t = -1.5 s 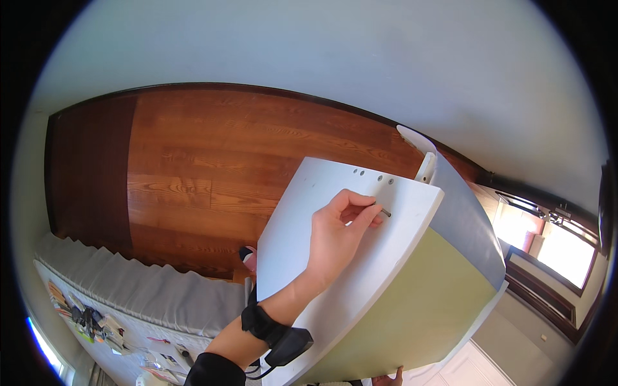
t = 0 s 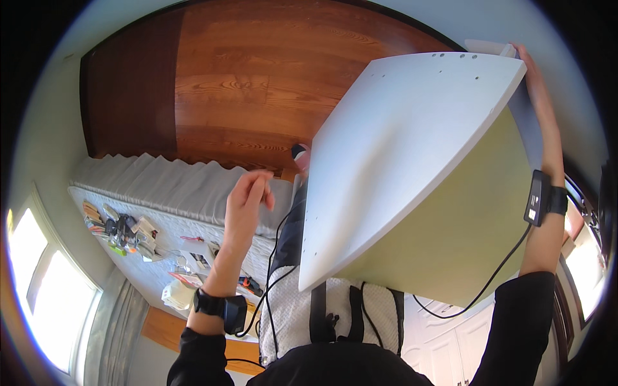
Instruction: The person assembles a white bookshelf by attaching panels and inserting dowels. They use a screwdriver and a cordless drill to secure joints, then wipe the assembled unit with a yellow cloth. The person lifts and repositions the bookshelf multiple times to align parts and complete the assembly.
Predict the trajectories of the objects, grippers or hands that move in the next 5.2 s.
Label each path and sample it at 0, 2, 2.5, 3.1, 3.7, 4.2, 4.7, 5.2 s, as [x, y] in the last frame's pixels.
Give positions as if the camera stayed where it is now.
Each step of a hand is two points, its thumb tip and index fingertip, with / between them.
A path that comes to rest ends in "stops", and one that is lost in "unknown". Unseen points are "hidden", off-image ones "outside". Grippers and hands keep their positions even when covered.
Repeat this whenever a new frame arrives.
blue padded panel: [529, 130] [543, 173] [546, 152] [534, 135] [541, 157] [532, 161] stops
left hand: [263, 180]/[272, 176] [312, 134]/[316, 124] [467, 67]/[466, 66] [462, 72]/[461, 70] [490, 112]/[471, 71] [477, 107]/[473, 76] [468, 109]/[462, 81] [468, 111]/[463, 84]
right hand: [524, 51]/[513, 52] [528, 86]/[525, 101] [529, 91]/[524, 103] [546, 109]/[540, 135] [526, 98]/[519, 114] [519, 95]/[516, 124] [513, 95]/[508, 114] [488, 59]/[491, 59]

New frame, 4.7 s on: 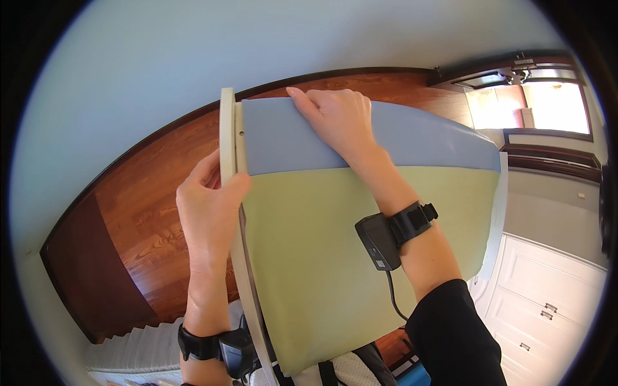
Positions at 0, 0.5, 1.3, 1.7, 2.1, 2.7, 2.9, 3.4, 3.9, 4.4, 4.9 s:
blue padded panel: [372, 133] [364, 131] [339, 133] [329, 142] [328, 138] [328, 137] [332, 139] [348, 140] [328, 144] stops
left hand: [240, 176]/[231, 152] [241, 179]/[234, 154] [227, 160]/[229, 154] [210, 160]/[212, 153] [210, 164]/[218, 158] [257, 174]/[249, 167] [254, 176]/[244, 176] [251, 182]/[247, 183] [212, 162]/[219, 162] [222, 155]/[228, 159] [218, 155]/[217, 166]
right hand: [296, 97]/[317, 114] [234, 107]/[246, 98] [255, 111]/[262, 110] [245, 125]/[253, 112] [249, 123]/[251, 113] [255, 121]/[237, 115] [250, 123]/[240, 123] [261, 130]/[242, 120] [253, 137]/[229, 125] [251, 136]/[227, 124] [253, 139]/[230, 133]

